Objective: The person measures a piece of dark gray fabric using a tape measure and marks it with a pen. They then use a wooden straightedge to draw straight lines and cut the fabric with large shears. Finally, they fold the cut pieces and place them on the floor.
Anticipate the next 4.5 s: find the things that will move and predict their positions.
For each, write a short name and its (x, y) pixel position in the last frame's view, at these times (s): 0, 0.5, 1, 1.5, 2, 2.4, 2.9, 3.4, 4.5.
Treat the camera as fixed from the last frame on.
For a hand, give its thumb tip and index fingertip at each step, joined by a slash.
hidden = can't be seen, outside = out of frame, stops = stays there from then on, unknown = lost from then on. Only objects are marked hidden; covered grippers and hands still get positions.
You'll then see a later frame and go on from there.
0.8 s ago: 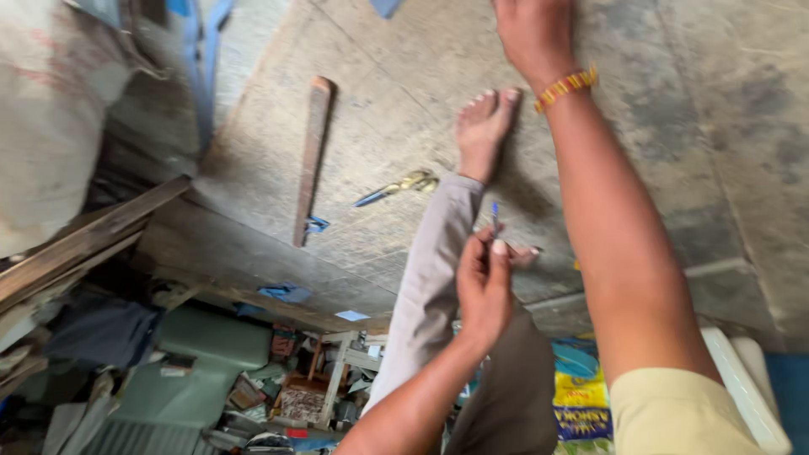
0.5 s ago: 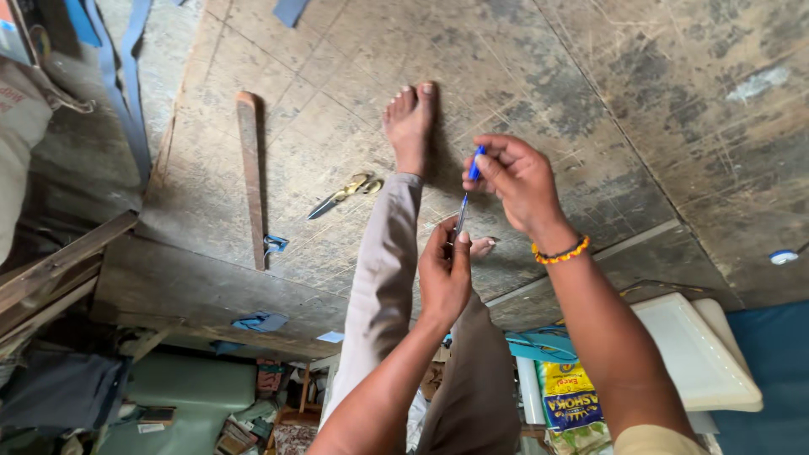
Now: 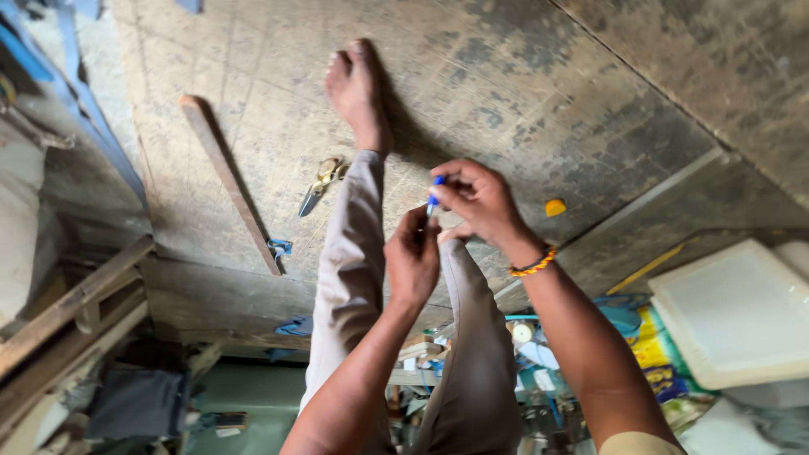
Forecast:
ballpoint pen: (429, 216) (425, 250) (397, 275) (454, 313) (435, 385) (430, 423) (459, 421) (499, 403) (441, 358)
blue pen cap: (435, 193) (434, 239) (403, 265) (459, 307) (439, 377) (430, 417) (458, 414) (495, 397) (440, 351)
yellow tailor's chalk: (555, 207) (555, 207) (479, 241) (390, 349) (385, 366) (408, 349) (424, 338) hidden hidden
large brass-handled shears: (322, 185) (322, 185) (322, 185) (322, 185) (322, 185) (322, 185) (322, 185) (322, 185) (295, 184)
left hand: (433, 223)/(430, 213) (422, 260)/(422, 245) (397, 285)/(397, 272) (448, 322)/(447, 308) (434, 374)/(429, 363) (433, 413)/(431, 404) (456, 419)/(458, 412) (494, 402)/(500, 401) (441, 361)/(443, 352)
right hand: (437, 190)/(435, 175) (519, 208)/(539, 202) (473, 241)/(487, 228) (391, 349)/(390, 343) (391, 372)/(387, 367) (416, 359)/(412, 360) (397, 346)/(392, 339) (363, 364)/(361, 357) (311, 173)/(312, 154)

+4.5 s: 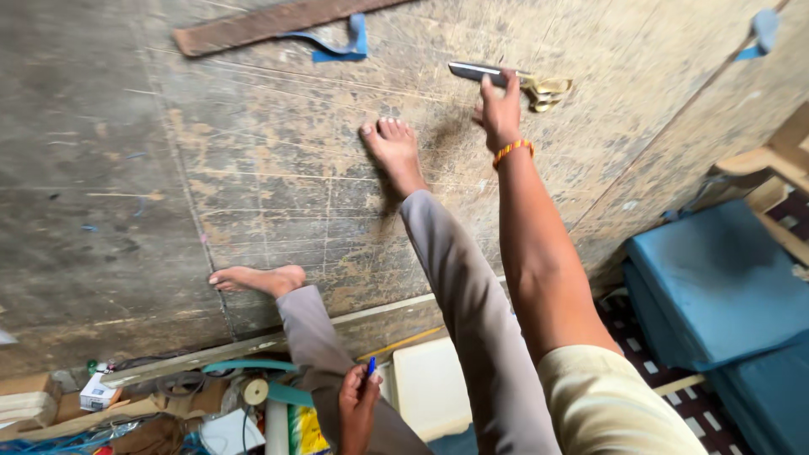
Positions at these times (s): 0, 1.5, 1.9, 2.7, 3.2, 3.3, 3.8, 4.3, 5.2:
ballpoint pen: (368, 378) (317, 424) (290, 454) outside outside outside outside outside hidden
blue pen cap: (372, 367) (311, 413) (279, 431) (200, 439) outside outside outside outside hidden
large brass-handled shears: (512, 81) (103, 330) (92, 364) stops
left hand: (373, 380)/(371, 370) (316, 429)/(317, 418) (281, 442)/(282, 430) (202, 449)/(207, 438) outside outside outside outside outside
right hand: (484, 83)/(497, 74) (184, 282)/(163, 276) (224, 287)/(218, 281) (131, 329)/(138, 310) outside outside outside outside outside

